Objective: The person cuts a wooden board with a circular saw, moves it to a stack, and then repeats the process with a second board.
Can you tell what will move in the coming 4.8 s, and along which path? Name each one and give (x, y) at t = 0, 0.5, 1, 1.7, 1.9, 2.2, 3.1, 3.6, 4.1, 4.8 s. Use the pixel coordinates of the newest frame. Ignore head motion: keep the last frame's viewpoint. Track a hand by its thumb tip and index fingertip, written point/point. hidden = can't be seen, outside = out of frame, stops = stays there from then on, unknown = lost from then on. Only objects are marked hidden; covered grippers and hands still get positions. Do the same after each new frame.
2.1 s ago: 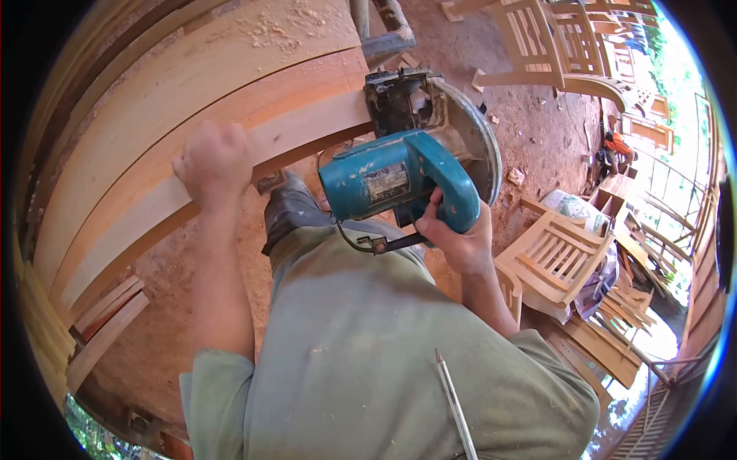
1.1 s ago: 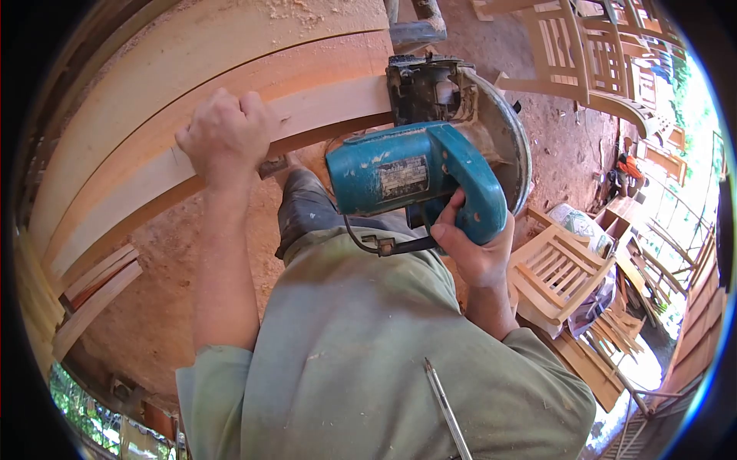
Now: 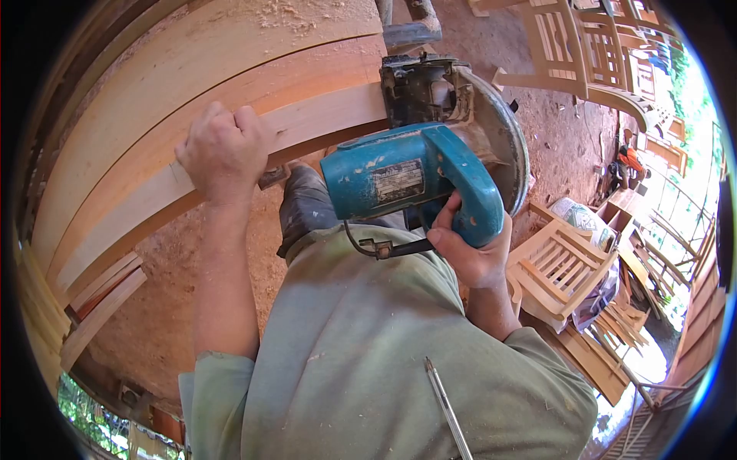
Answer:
teal circular saw: (432, 159) (432, 157) (434, 158) (432, 153) (433, 151) (433, 151) (431, 146) (430, 144) stops
right hand: (433, 232)/(450, 203) (433, 233)/(450, 202) (437, 230)/(452, 203) (434, 228)/(450, 198) (433, 229)/(451, 198) (432, 230)/(449, 191) stops

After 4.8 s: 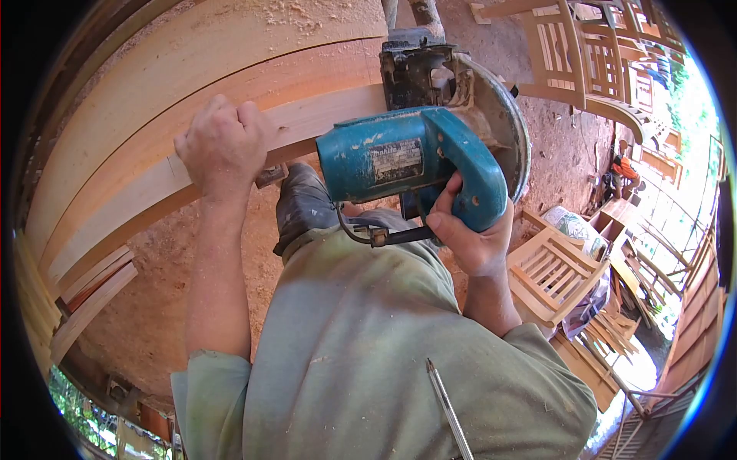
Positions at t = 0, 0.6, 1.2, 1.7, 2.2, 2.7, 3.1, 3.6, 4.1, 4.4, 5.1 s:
teal circular saw: (431, 140) (431, 137) (429, 127) (429, 98) (480, 236) (493, 286) (513, 257) (508, 267) (494, 312) (501, 292) (514, 228)
long pale wooden beam: (169, 183) (169, 183) (168, 182) (156, 186) (161, 165) (189, 205) (106, 305) (220, 133) (239, 112) (231, 117) (232, 128)
left hand: (238, 106)/(230, 121) (237, 104)/(227, 123) (237, 104)/(227, 123) (230, 101)/(221, 116) (109, 178)/(103, 209) (96, 267)/(98, 255) (91, 302)/(84, 303) (192, 211)/(167, 183) (208, 165)/(186, 131) (213, 154)/(190, 124) (268, 140)/(249, 114)
right hand: (432, 217)/(449, 186) (431, 215)/(449, 183) (430, 204)/(447, 171) (426, 162)/(436, 125) (474, 277)/(480, 248) (503, 280)/(501, 281) (516, 255)/(514, 252) (513, 265)/(510, 265) (506, 306)/(500, 310) (506, 288)/(505, 288) (501, 266)/(510, 245)

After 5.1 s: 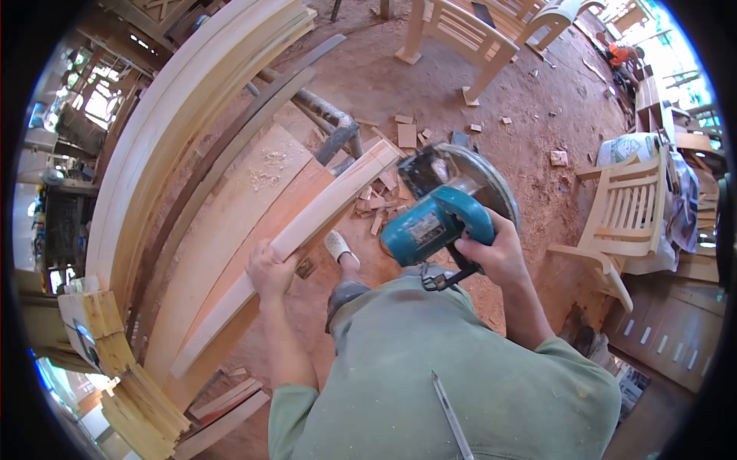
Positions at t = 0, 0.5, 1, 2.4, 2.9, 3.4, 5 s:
teal circular saw: (449, 209) (389, 208) stops
long pale wooden beam: (274, 255) (260, 281) (261, 274) (263, 278) stops
left hand: (298, 253)/(279, 244) (288, 222)/(281, 236) (281, 219)/(283, 229) (284, 225)/(283, 234) (283, 226)/(285, 237) stops
right hand: (460, 242)/(461, 222) (408, 242)/(406, 222) (398, 249)/(402, 230) (405, 246)/(409, 233) (406, 249)/(409, 232) stops

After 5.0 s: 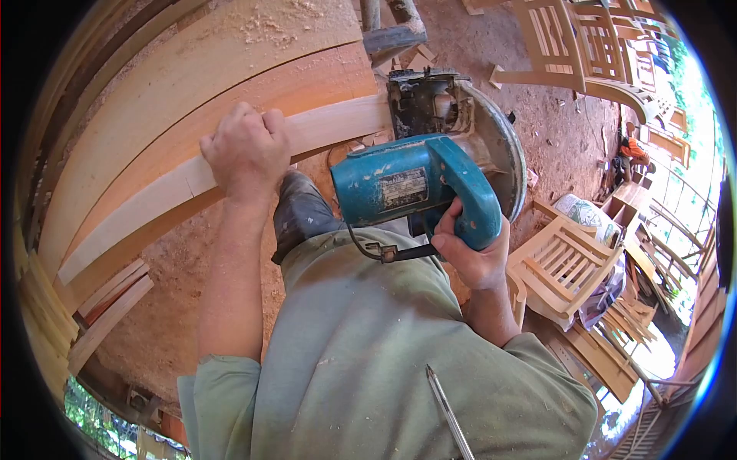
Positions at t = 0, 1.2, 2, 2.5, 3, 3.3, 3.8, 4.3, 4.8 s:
teal circular saw: (434, 168) (435, 165) (435, 167) (433, 163) (434, 155) (435, 160) (434, 154) stops
long pale wooden beam: (198, 181) (203, 173) (207, 171) (198, 174) (201, 172) (204, 168) stops
left hand: (263, 112)/(254, 127) (272, 103)/(262, 117) (268, 102)/(256, 118) (266, 104)/(260, 120) (272, 103)/(264, 120) (272, 98)/(264, 116) stops
right hand: (435, 239)/(450, 211) (430, 230)/(444, 209) (421, 229)/(436, 201) (424, 232)/(440, 201) (428, 231)/(445, 202) (433, 233)/(449, 205) (436, 229)/(452, 200) stops

